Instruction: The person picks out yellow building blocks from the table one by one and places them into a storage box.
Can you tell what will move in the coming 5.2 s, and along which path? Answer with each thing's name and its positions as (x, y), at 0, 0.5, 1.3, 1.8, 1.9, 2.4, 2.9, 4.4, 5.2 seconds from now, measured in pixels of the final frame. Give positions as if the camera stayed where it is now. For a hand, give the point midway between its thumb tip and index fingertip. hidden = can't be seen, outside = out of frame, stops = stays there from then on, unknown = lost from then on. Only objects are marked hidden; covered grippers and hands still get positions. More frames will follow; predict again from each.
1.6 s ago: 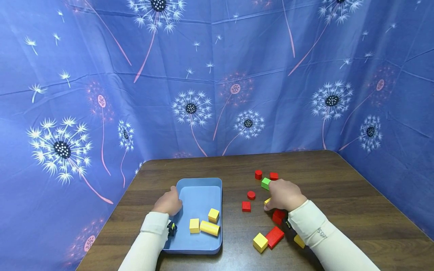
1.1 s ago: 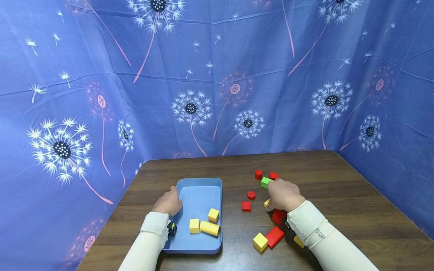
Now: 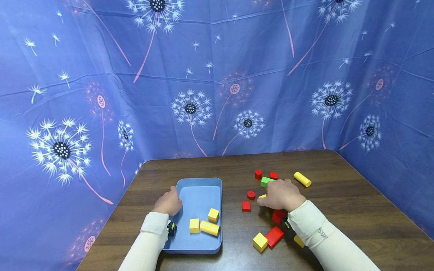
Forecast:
long flat yellow block: (262, 196) (259, 196) (253, 195) (251, 192) (251, 193) (247, 193) (243, 193) (236, 203) (235, 206)
right hand: (273, 203) (263, 199) (262, 203) (263, 201) (263, 202) (259, 202) (253, 199) (247, 210) (245, 213)

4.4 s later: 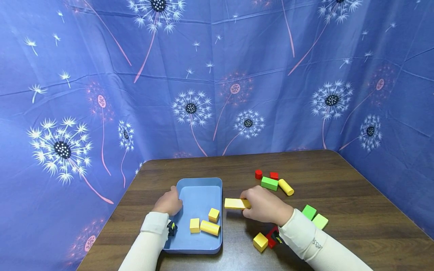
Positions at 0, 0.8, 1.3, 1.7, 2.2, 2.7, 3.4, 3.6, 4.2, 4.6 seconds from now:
long flat yellow block: (237, 203) (235, 206) (235, 207) (235, 210) (233, 209) (227, 199) (207, 199) stops
right hand: (247, 210) (246, 213) (244, 213) (243, 213) (242, 211) (236, 203) (216, 202) (214, 202) (216, 205) (216, 206)

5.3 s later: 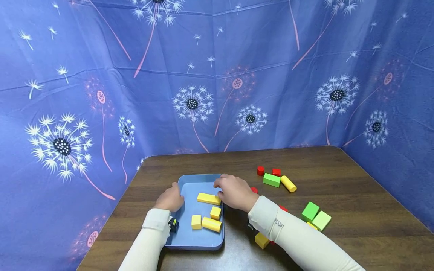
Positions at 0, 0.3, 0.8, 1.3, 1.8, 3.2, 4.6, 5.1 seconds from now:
yellow cylinder block: (288, 184) (288, 184) (288, 184) (288, 184) (286, 181) (286, 181) (270, 176) (261, 176)
right hand: (220, 193) (239, 184) (277, 176) (293, 178) (296, 184) (293, 187) (272, 177) (264, 179)

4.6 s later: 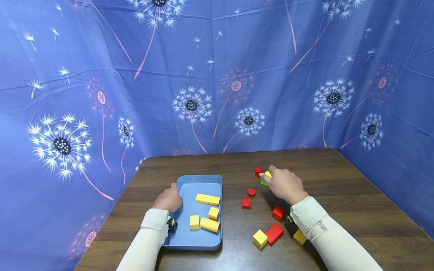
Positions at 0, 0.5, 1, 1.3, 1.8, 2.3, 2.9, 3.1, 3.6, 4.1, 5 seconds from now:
yellow cylinder block: (268, 175) (259, 175) (251, 176) (244, 178) (239, 181) (228, 185) (219, 193) (216, 198) (210, 204) (207, 210) (203, 212)
right hand: (270, 178) (262, 180) (254, 181) (249, 179) (244, 184) (233, 189) (224, 198) (221, 202) (215, 209) (210, 214) (207, 217)

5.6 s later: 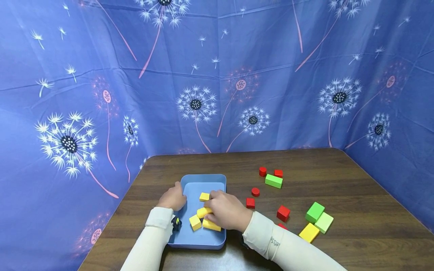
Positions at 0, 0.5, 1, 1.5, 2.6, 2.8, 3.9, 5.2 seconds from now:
right hand: (208, 217) (209, 215) (211, 215) (211, 216) (223, 222) (226, 225) (250, 225) (262, 233)

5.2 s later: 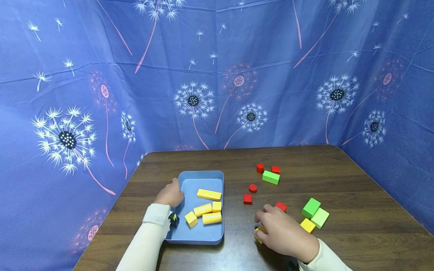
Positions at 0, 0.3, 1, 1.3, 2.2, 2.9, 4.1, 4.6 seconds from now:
yellow cube block: (258, 236) (259, 233) (259, 235) (259, 235) (260, 226) (257, 217) (223, 217) (210, 221)
right hand: (260, 231) (260, 236) (264, 242) (263, 242) (263, 234) (258, 223) (225, 223) (213, 229)

